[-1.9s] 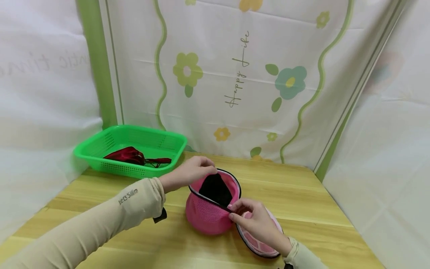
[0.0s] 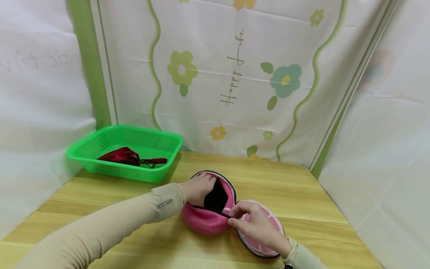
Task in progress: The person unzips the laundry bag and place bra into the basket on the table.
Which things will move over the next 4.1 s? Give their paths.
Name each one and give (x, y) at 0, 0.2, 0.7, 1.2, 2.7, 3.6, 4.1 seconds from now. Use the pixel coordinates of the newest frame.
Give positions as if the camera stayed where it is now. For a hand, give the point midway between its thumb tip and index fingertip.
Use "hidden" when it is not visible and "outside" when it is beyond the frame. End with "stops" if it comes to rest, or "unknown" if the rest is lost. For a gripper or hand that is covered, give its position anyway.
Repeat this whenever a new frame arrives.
black bra: (215, 197) (215, 197) (215, 199) (215, 201) (218, 193) (216, 183) (216, 180)
left hand: (212, 195) (211, 197) (211, 199) (209, 200) (208, 195) (205, 187) (205, 184)
right hand: (229, 222) (228, 221) (228, 222) (228, 222) (238, 212) (241, 212) (241, 213)

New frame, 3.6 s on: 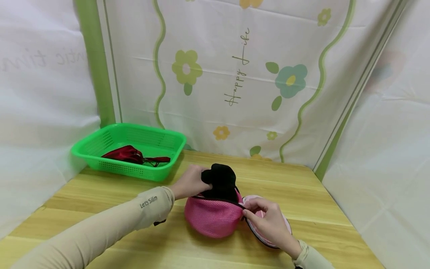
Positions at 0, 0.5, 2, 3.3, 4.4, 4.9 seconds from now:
black bra: (220, 183) (219, 180) (217, 175) (205, 162) (196, 155) (191, 152)
left hand: (208, 187) (208, 184) (207, 173) (195, 163) (185, 156) (182, 153)

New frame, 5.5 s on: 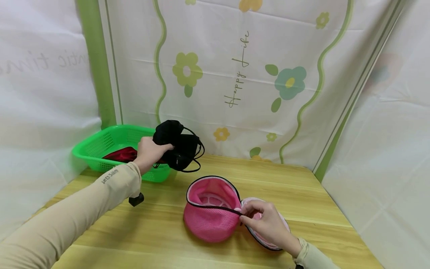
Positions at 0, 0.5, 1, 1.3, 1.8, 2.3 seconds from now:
black bra: (176, 146) (163, 144) (160, 150) stops
left hand: (166, 148) (153, 147) (148, 152) (148, 154) (150, 151) (152, 155)

